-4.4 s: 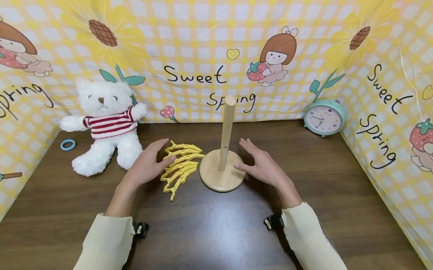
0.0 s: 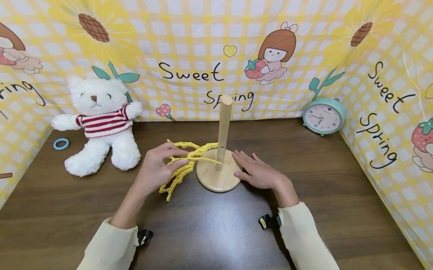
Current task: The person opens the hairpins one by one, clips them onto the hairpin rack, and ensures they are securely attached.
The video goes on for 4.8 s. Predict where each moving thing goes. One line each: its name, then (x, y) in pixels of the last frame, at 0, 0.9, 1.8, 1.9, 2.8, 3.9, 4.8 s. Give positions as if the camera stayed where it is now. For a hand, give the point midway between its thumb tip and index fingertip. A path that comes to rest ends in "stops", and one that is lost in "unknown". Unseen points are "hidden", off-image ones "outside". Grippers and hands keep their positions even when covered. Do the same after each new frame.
yellow hair clip: (203, 151) (214, 155) (217, 157) stops
left hand: (183, 158) (197, 160) (199, 162) (199, 162) (190, 153) (168, 143) (166, 143)

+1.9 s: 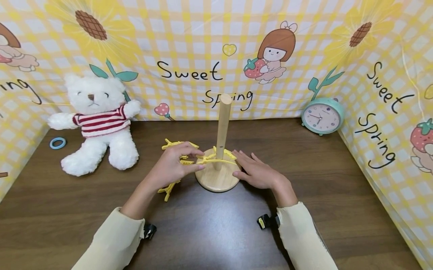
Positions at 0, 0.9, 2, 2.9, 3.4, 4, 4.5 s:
yellow hair clip: (181, 143) (181, 143) (181, 143) (181, 143) (182, 142) (184, 135) (189, 134)
left hand: (198, 162) (189, 152) (167, 142) (165, 142) (164, 143) (165, 139) (169, 138)

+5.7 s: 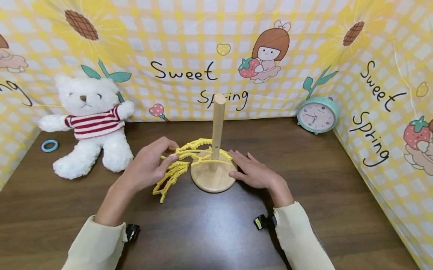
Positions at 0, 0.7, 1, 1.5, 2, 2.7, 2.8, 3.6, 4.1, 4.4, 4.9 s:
yellow hair clip: (196, 146) (209, 149) (210, 150) (212, 155) stops
left hand: (171, 154) (189, 157) (191, 157) (193, 160) (194, 160) (184, 154) (179, 153) (157, 150) (158, 156) stops

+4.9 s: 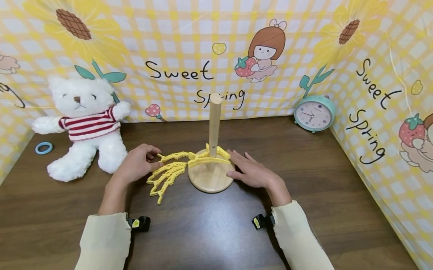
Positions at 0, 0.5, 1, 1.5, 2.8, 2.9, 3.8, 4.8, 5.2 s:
yellow hair clip: (175, 155) (176, 150) (173, 138) (181, 135) (195, 144) (197, 144) (210, 152) stops
left hand: (156, 158) (155, 148) (152, 136) (156, 138) (176, 152) (180, 152) (191, 155) (168, 159) (158, 166)

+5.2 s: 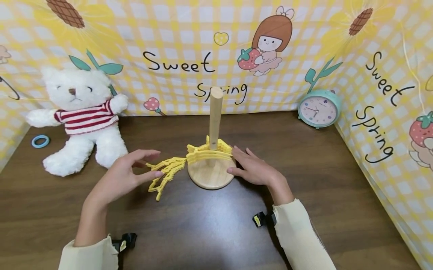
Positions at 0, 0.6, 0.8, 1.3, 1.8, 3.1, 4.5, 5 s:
yellow hair clip: (166, 162) (166, 162) (166, 162) (167, 159) (170, 155) (170, 143) (178, 130) (185, 135)
yellow hair clip: (167, 169) (167, 169) (167, 169) (167, 166) (169, 162) (173, 158) stops
left hand: (156, 163) (151, 169) (149, 172) (147, 167) (150, 161) (153, 153) (155, 142) (159, 139)

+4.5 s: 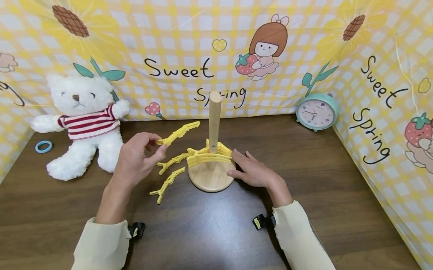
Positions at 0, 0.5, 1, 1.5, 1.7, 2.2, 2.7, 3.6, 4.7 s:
yellow hair clip: (179, 133) (185, 138) (192, 141) (204, 145) (208, 145) (210, 149) stops
left hand: (156, 145) (160, 142) (169, 148) (182, 153) (186, 152) (186, 152) (186, 154) (166, 150) (153, 185)

